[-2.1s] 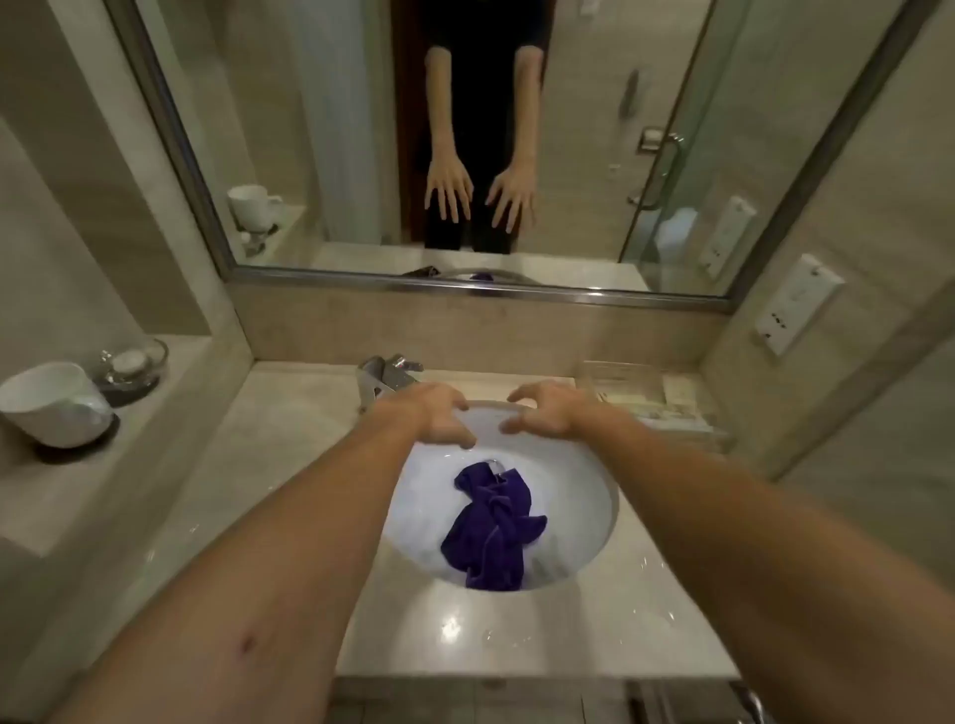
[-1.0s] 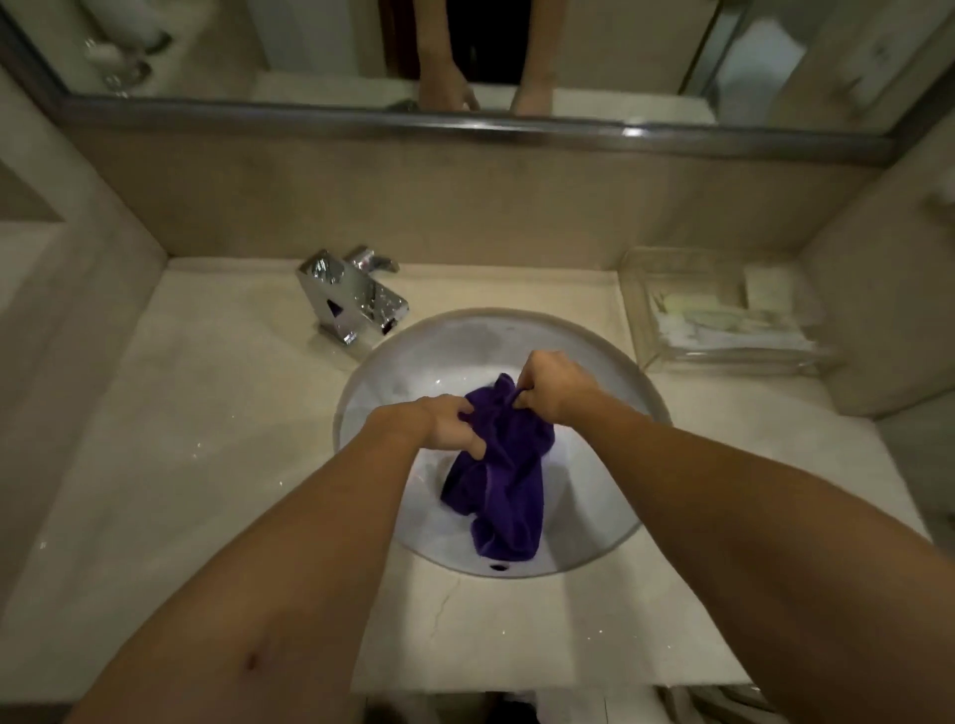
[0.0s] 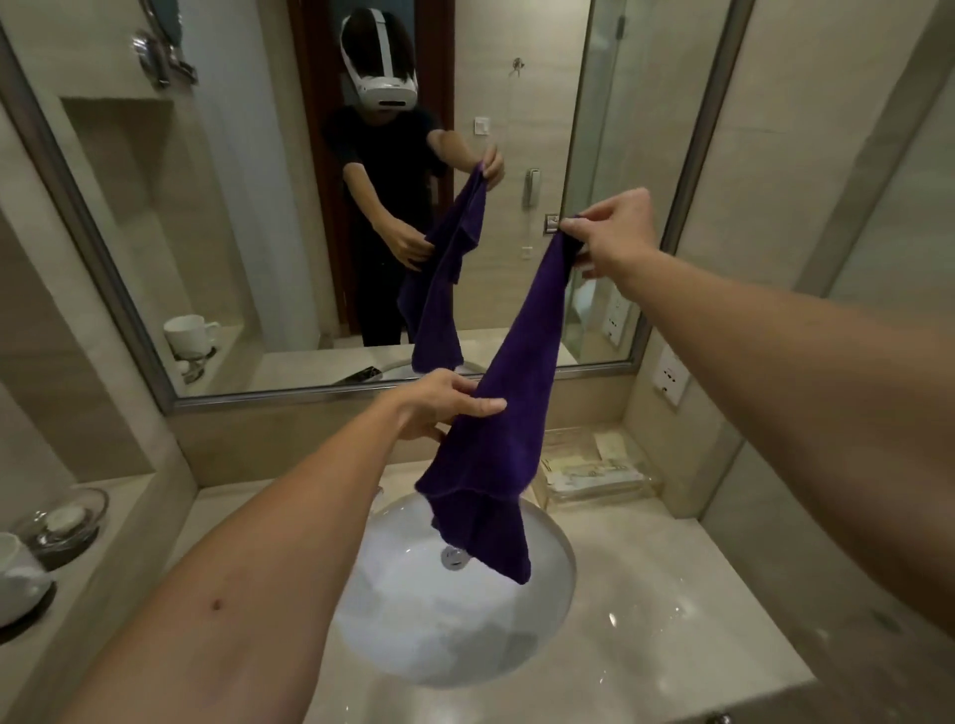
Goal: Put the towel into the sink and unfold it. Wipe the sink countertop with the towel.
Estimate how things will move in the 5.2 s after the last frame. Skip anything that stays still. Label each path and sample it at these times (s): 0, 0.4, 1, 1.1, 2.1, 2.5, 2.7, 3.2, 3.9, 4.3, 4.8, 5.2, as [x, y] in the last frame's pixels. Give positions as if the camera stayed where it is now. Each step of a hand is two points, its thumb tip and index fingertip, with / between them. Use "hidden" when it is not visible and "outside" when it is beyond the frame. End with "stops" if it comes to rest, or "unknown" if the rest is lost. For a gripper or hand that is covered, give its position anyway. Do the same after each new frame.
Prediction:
purple towel: [500, 425] [523, 477] [552, 389] [564, 403] [557, 367] [586, 379] [619, 399] [732, 517] [697, 576] [644, 582] [572, 584] [653, 565]
left hand: [506, 412]/[501, 408] [552, 336]/[535, 365] [528, 274]/[526, 305] [536, 280]/[534, 305] [485, 319]/[526, 339] [558, 306]/[578, 346] [615, 331]/[605, 370] [638, 458]/[616, 476] [619, 533]/[606, 518] [541, 536]/[532, 526] [495, 550]/[489, 541] [537, 549]/[529, 540]
right hand: [561, 222]/[570, 223] [551, 335]/[517, 376] [529, 339]/[522, 343] [529, 336]/[524, 339] [563, 335]/[553, 346] [589, 340]/[564, 355] [620, 357]/[605, 375] [694, 486]/[717, 472] [671, 539]/[699, 528] [619, 549]/[641, 539] [549, 553]/[566, 557] [632, 530]/[653, 538]

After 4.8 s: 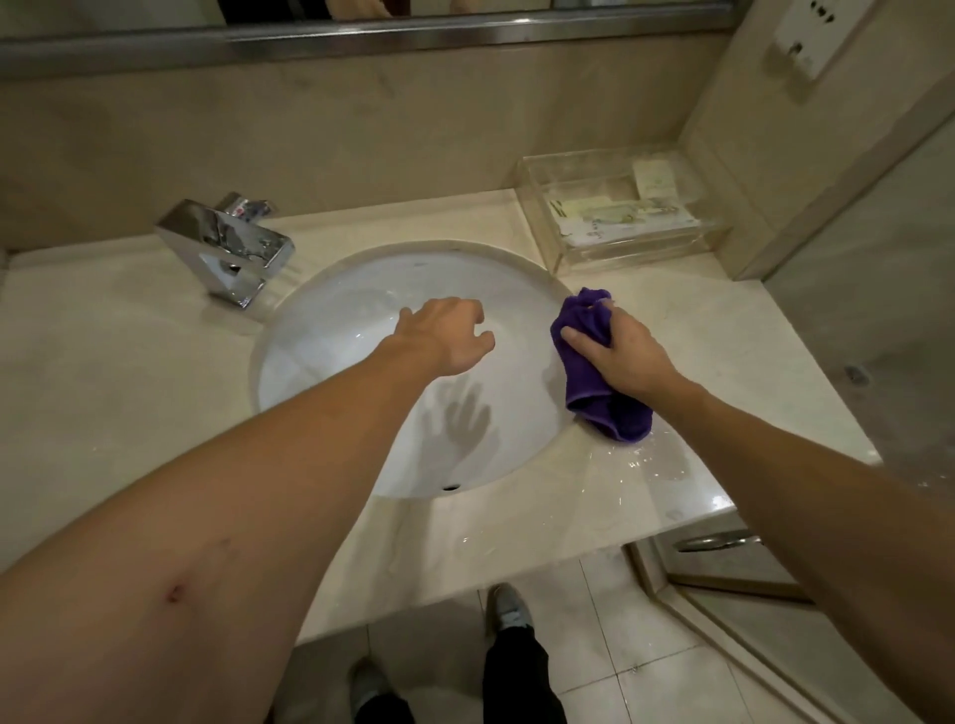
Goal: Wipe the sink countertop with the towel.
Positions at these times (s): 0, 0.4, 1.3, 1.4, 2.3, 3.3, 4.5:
purple towel: [595, 370] [716, 342] [726, 414] [697, 429] [651, 442] [546, 488] [497, 506]
left hand: [485, 329]/[476, 316] [548, 326]/[534, 314] [587, 369]/[580, 344] [572, 372]/[566, 345] [492, 402]/[485, 371] [418, 395]/[419, 368] [435, 392]/[430, 372]
right hand: [564, 330]/[587, 334] [693, 295]/[718, 305] [706, 397]/[736, 392] [680, 407]/[713, 405] [653, 383]/[692, 394] [527, 454]/[577, 468] [485, 464]/[531, 490]

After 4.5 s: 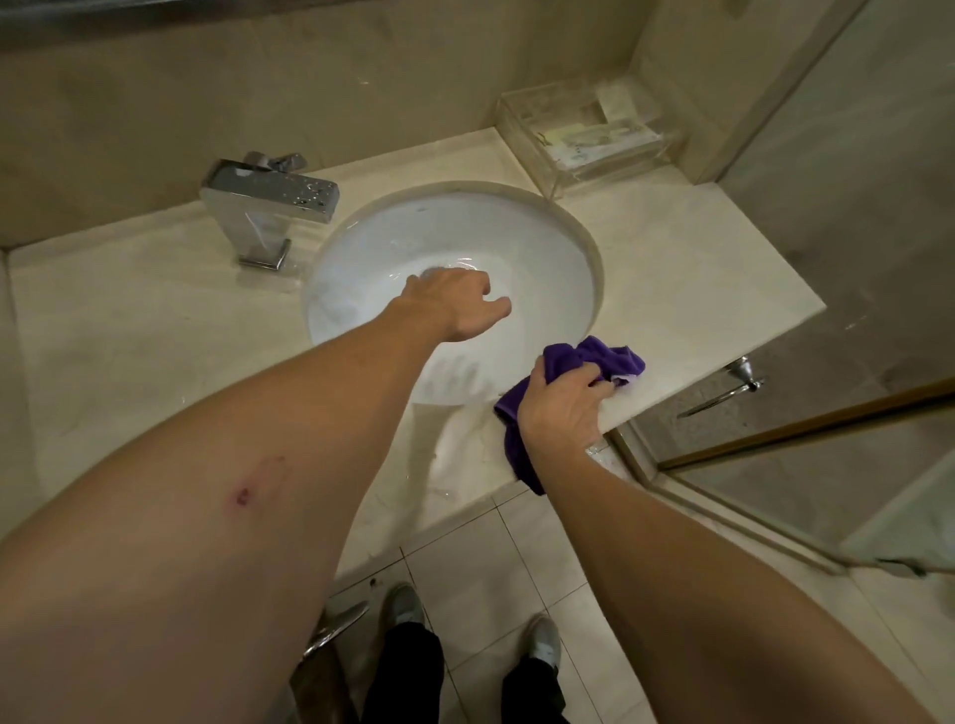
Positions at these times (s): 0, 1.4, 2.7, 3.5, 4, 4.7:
purple towel: [560, 391] [253, 437] [109, 520] [260, 390] [299, 367] [76, 416]
left hand: [502, 299]/[482, 290] [169, 341]/[239, 369] [109, 470]/[15, 510] [285, 345]/[226, 354] [291, 326]/[232, 340] [103, 375]/[13, 380]
right hand: [545, 358]/[583, 374] [200, 378]/[209, 388] [240, 339]/[260, 364] [373, 284]/[374, 299] [424, 269]/[419, 280] [301, 282]/[302, 290]

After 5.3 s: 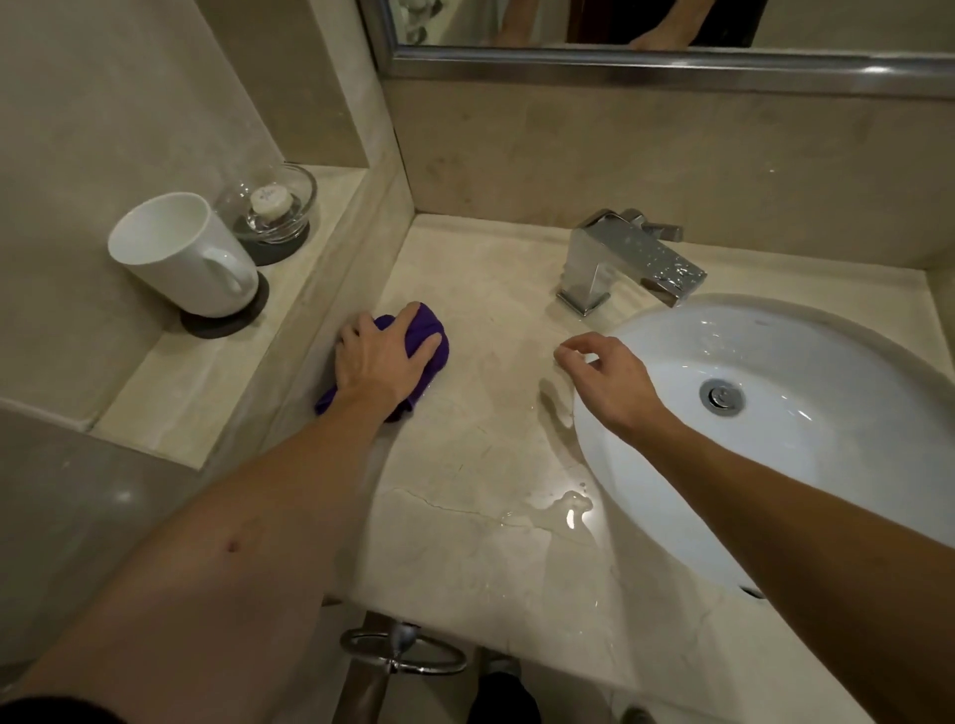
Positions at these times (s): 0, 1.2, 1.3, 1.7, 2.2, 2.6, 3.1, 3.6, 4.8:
purple towel: [394, 358] [557, 389] [560, 395] [456, 317] [503, 308] [565, 357] [555, 405] [413, 531] [601, 552]
left hand: [432, 332]/[406, 298] [599, 367]/[564, 337] [599, 370]/[565, 339] [495, 291]/[463, 267] [541, 286]/[509, 271] [611, 335]/[568, 316] [605, 371]/[558, 349] [447, 482]/[396, 473] [621, 499]/[550, 506]
right hand: [560, 345]/[556, 349] [706, 422]/[697, 409] [707, 421]/[699, 411] [641, 371]/[635, 361] [616, 364]/[616, 360] [655, 396]/[654, 387] [710, 431]/[700, 415] [643, 490]/[635, 467] [830, 489]/[794, 465]

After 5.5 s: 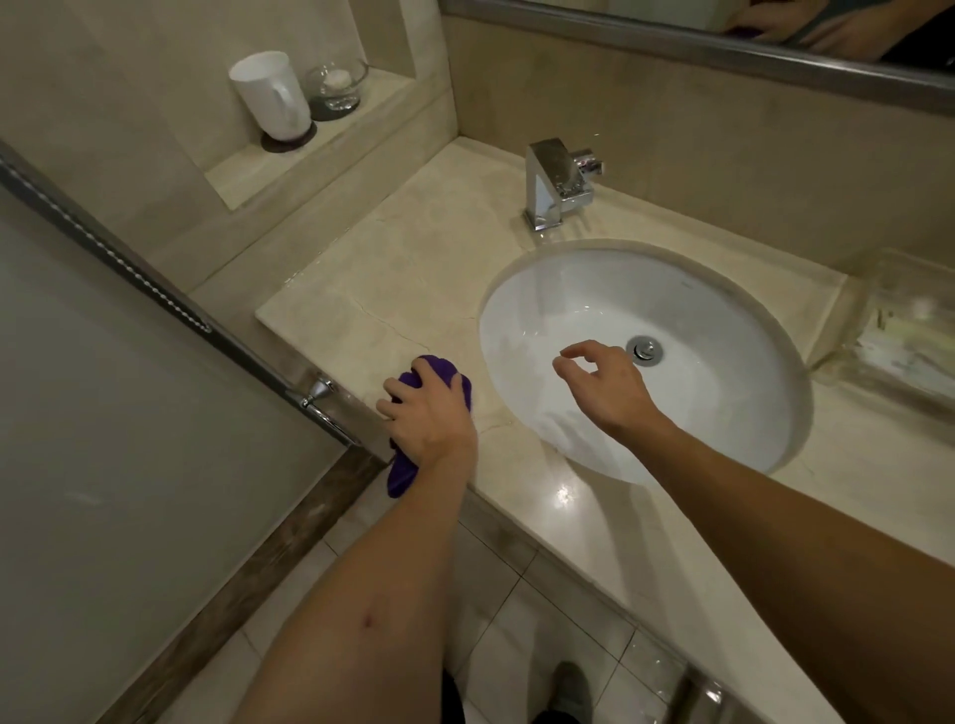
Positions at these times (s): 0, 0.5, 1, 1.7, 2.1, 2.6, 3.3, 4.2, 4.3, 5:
purple towel: [430, 415] [520, 400] [417, 277] [453, 199] [488, 239] [418, 237] [376, 229] [490, 201] [482, 212] [568, 303]
left hand: [458, 378]/[417, 376] [566, 375]/[531, 359] [453, 251]/[423, 243] [484, 187]/[470, 174] [523, 229]/[505, 216] [449, 220]/[432, 205] [400, 205]/[370, 200] [521, 193]/[509, 175] [514, 202]/[501, 185] [587, 255]/[567, 267]
right hand: [558, 358]/[560, 354] [602, 348]/[602, 346] [566, 286]/[571, 284] [563, 274]/[571, 277] [564, 286]/[571, 287] [545, 300]/[553, 301] [516, 269]/[525, 270] [569, 281]/[575, 279] [565, 284]/[571, 282] [624, 275]/[617, 303]

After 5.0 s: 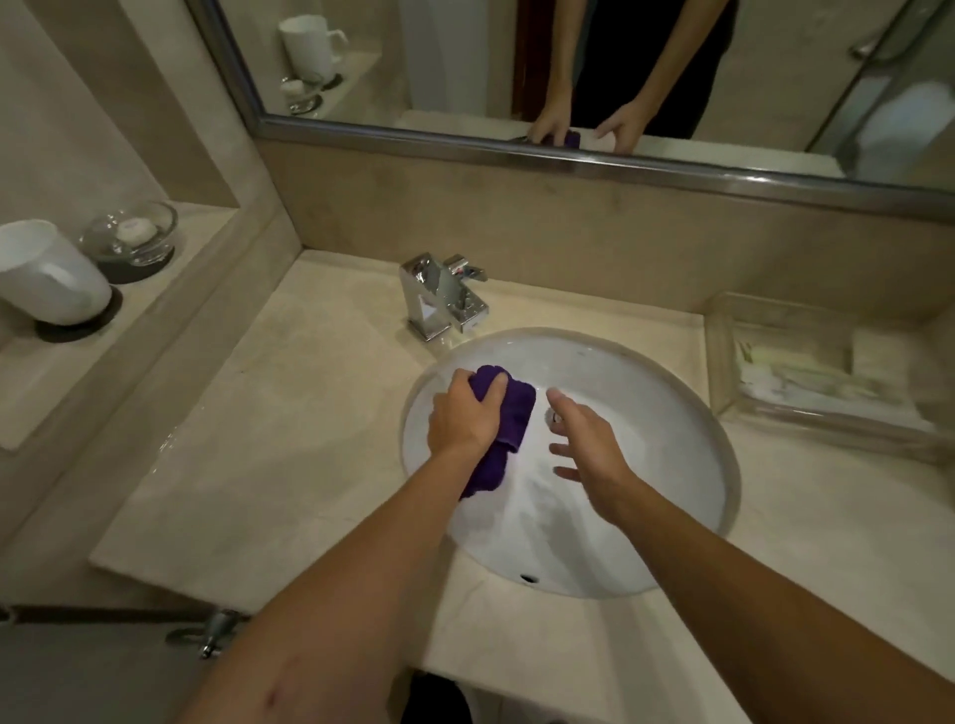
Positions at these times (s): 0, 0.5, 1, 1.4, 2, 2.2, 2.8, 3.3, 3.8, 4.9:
purple towel: [497, 421] [625, 395] [654, 322] [614, 317] [575, 317] [560, 325] [532, 309] [528, 312] [568, 322] [437, 443]
left hand: [502, 371]/[481, 381] [612, 317]/[623, 351] [556, 371]/[539, 355] [521, 380]/[512, 372] [508, 390]/[498, 377] [503, 398]/[493, 384] [493, 394]/[484, 366] [483, 405]/[478, 380] [475, 416]/[473, 393] [359, 411]/[355, 418]
right hand: [550, 389]/[546, 409] [626, 338]/[603, 362] [638, 302]/[663, 295] [601, 316]/[617, 300] [557, 307]/[566, 286] [542, 309]/[546, 291] [512, 292]/[516, 272] [504, 293]/[506, 279] [546, 301]/[549, 286] [405, 396]/[416, 397]

